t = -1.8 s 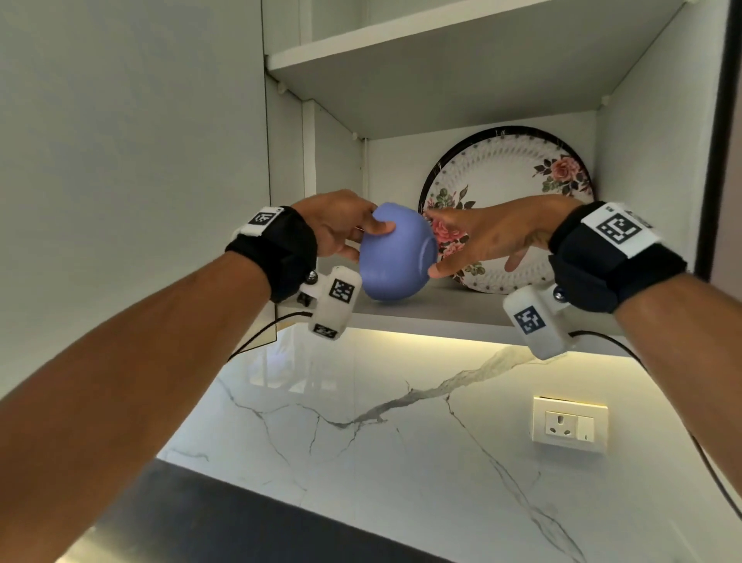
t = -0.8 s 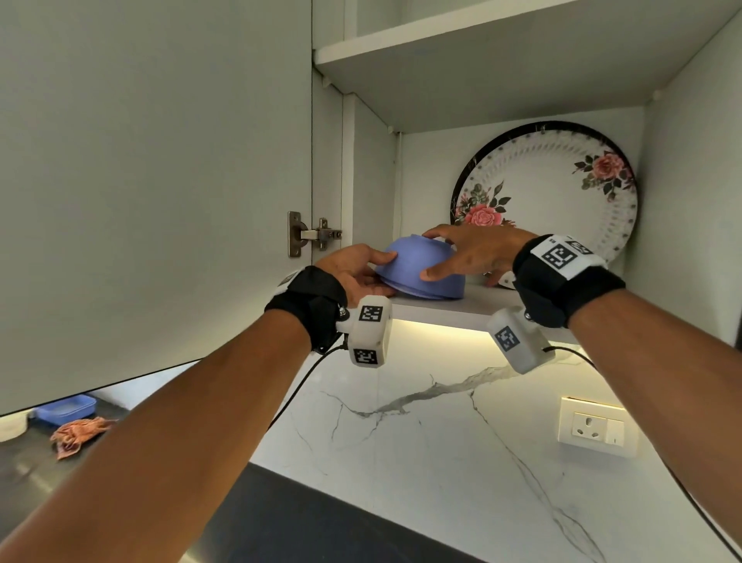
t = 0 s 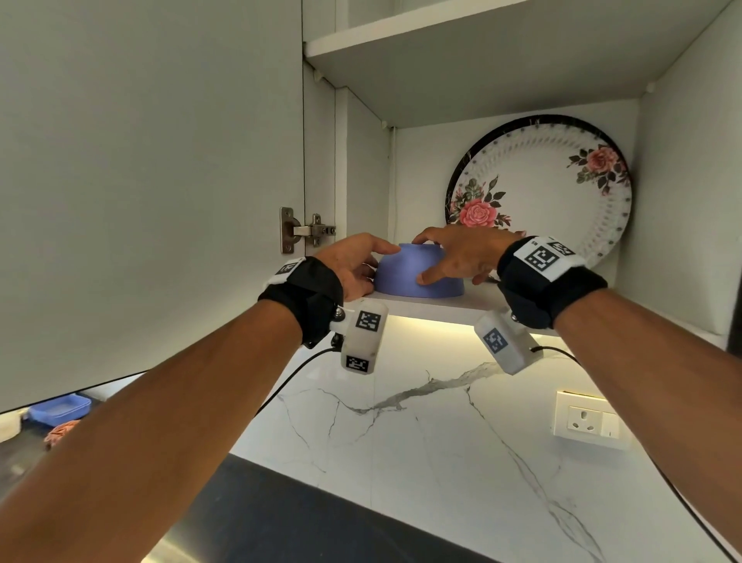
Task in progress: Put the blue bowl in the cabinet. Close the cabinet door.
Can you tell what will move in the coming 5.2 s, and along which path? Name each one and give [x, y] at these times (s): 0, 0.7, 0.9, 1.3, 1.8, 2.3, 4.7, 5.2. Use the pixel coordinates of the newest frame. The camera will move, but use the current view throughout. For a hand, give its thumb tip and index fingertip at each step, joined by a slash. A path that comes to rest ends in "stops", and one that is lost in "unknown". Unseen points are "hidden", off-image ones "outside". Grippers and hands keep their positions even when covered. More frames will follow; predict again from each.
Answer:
left hand: [396, 257]/[376, 268] [397, 267]/[382, 258] [395, 263]/[378, 246] [376, 284]/[365, 270] [254, 365]/[268, 366] [230, 448]/[240, 449] unknown
right hand: [419, 278]/[419, 243] [430, 284]/[425, 245] [428, 284]/[422, 247] [386, 285]/[386, 239] [288, 358]/[294, 336] [257, 500]/[277, 476] unknown

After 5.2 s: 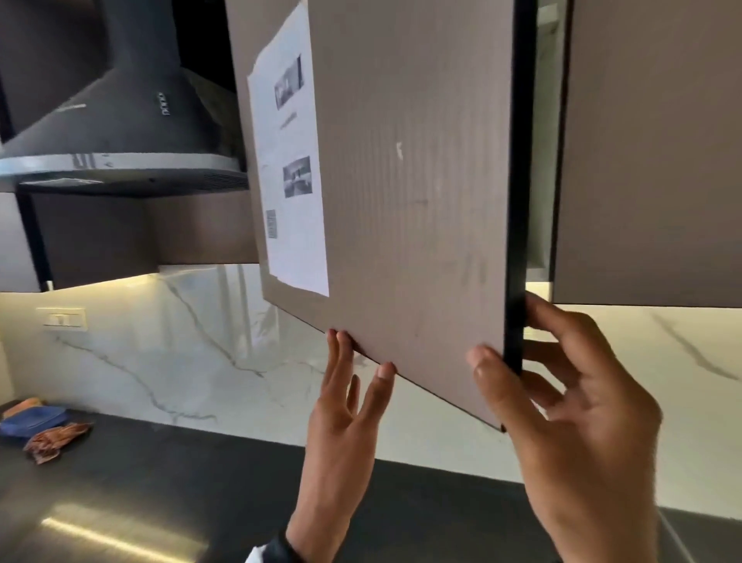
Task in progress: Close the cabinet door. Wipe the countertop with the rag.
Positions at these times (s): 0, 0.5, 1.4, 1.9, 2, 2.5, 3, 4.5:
brown cabinet door with white inside: [377, 174] [424, 183] [412, 169] [433, 308] [433, 308] hidden hidden hidden
left hand: [385, 368]/[337, 317] [453, 348]/[401, 301] [453, 335]/[414, 289] [460, 477]/[435, 426] [470, 552]/[447, 497] outside outside outside
right hand: [486, 370]/[512, 305] [557, 299]/[575, 297] [548, 273]/[559, 280] [570, 457]/[572, 462] [565, 558]/[566, 555] outside outside outside

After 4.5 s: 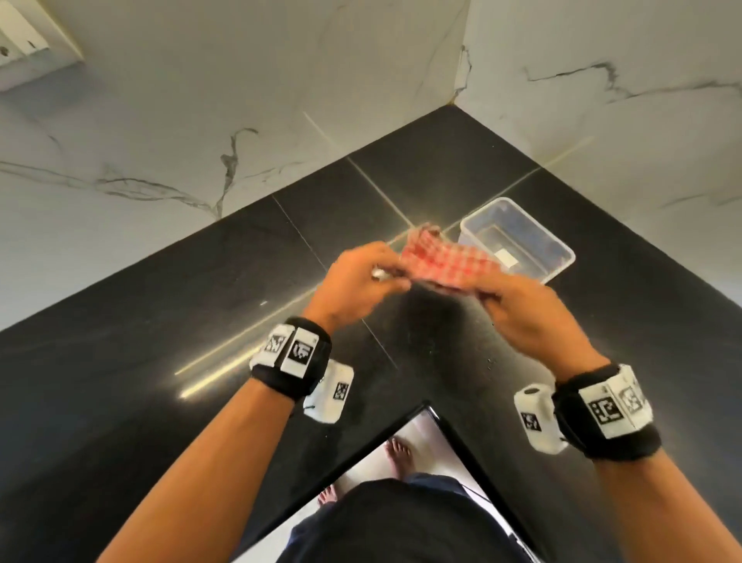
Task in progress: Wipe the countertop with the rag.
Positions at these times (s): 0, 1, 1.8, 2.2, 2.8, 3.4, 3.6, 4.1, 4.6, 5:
red and white checkered rag: [446, 262] [494, 402] [422, 372] [498, 389] [395, 254] [338, 191] [301, 198] [304, 223] [280, 234] [324, 281]
left hand: [409, 286]/[416, 274] [340, 385]/[333, 341] [339, 387]/[326, 337] [311, 327]/[285, 284] [300, 314]/[271, 277] [299, 316]/[270, 276] [299, 316]/[271, 277] [299, 315]/[270, 276] [299, 317]/[263, 278] [297, 315]/[262, 277]
right hand: [478, 294]/[451, 277] [448, 388]/[461, 352] [387, 368]/[389, 333] [461, 371]/[480, 341] [366, 243]/[388, 225] [310, 194]/[324, 177] [272, 204]/[282, 186] [286, 237]/[280, 217] [256, 252]/[253, 229] [296, 295]/[294, 269]

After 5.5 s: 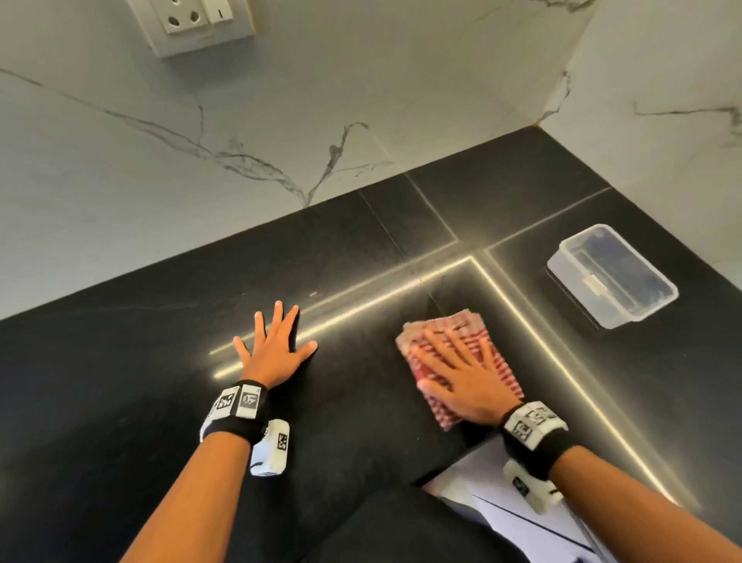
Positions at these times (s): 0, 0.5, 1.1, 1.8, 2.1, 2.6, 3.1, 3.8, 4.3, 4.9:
red and white checkered rag: [458, 367] [386, 406] [438, 425] [419, 434] [250, 522] [380, 371] [223, 420] [245, 347] [302, 282] [196, 292]
left hand: [315, 343]/[296, 307] [314, 346]/[297, 312] [280, 453]/[257, 405] [186, 510]/[155, 457] [156, 474]/[134, 425] [148, 472]/[130, 427] stops
right hand: [425, 382]/[419, 344] [348, 428]/[339, 384] [395, 438]/[393, 392] [376, 443]/[375, 401] outside/[194, 514] [340, 374]/[352, 343] [183, 453]/[182, 410] [202, 366]/[203, 332] [264, 297]/[279, 268] [159, 311]/[163, 282]

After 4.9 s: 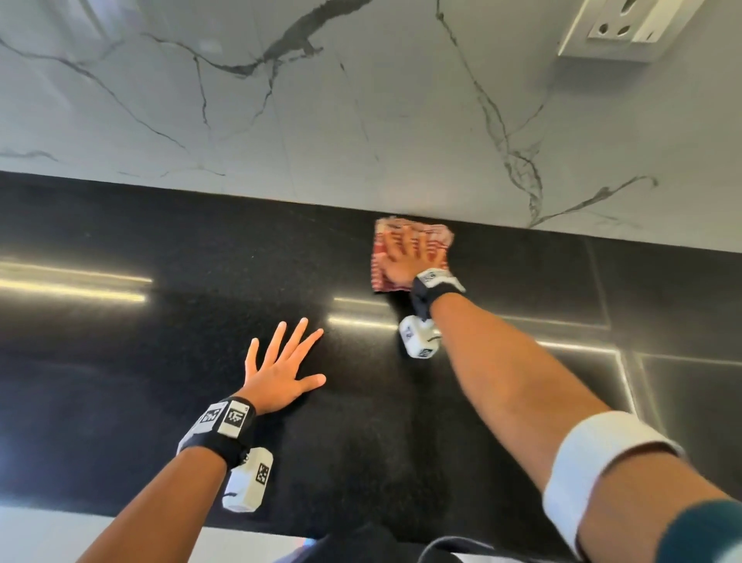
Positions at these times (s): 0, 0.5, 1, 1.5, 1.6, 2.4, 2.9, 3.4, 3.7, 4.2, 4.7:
red and white checkered rag: [410, 255] [454, 253] [482, 248] [332, 230] [320, 230] [319, 295] [338, 282] [319, 393] [401, 377] [315, 490] [473, 497]
left hand: [323, 377]/[320, 330] [323, 376]/[319, 329] [323, 375]/[319, 328] [260, 355]/[258, 321] [221, 348]/[218, 319] [203, 352]/[203, 316] [203, 351]/[204, 313] [202, 356]/[204, 317] [201, 358]/[203, 318] [196, 365]/[197, 331] [148, 383]/[148, 330]
right hand: [379, 256]/[388, 233] [428, 253]/[437, 233] [451, 244]/[464, 230] [298, 231]/[312, 213] [285, 232]/[301, 215] [288, 299]/[301, 271] [303, 279]/[324, 258] [289, 401]/[303, 362] [363, 370]/[386, 342] [268, 527]/[289, 466] [424, 489]/[447, 452]

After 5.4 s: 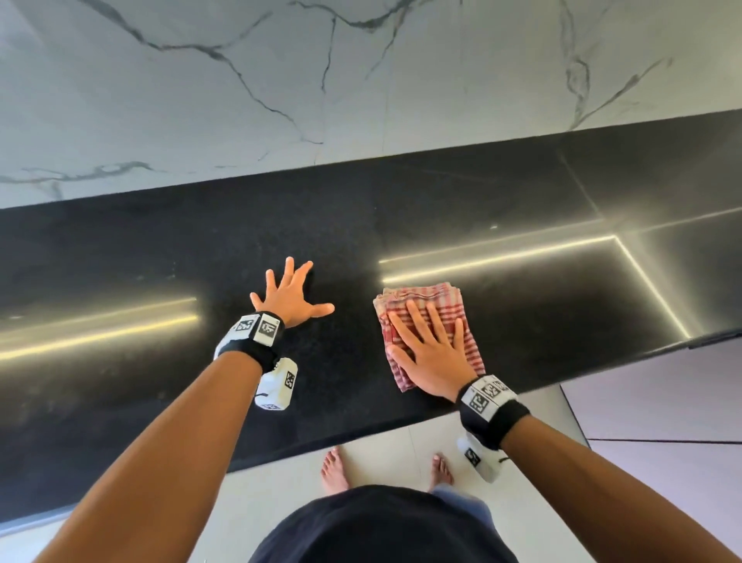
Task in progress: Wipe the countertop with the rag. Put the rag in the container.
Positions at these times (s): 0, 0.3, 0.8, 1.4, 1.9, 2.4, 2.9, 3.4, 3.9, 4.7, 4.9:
red and white checkered rag: [427, 334] [393, 248] [374, 177] [395, 253] [486, 346] [613, 318] [735, 276] outside [739, 281] outside outside
left hand: [331, 310]/[310, 264] [332, 315]/[314, 262] [331, 313]/[315, 259] [329, 314]/[314, 261] [473, 260]/[447, 231] [588, 277]/[572, 238] [624, 274]/[616, 238] [644, 269]/[622, 239] [735, 252]/[717, 224] outside [712, 238]/[728, 223]
right hand: [393, 349]/[394, 313] [361, 259]/[363, 233] [341, 188]/[348, 171] [371, 259]/[369, 243] [467, 368]/[452, 332] [597, 336]/[581, 303] [721, 284]/[705, 262] outside outside/[736, 245] outside outside

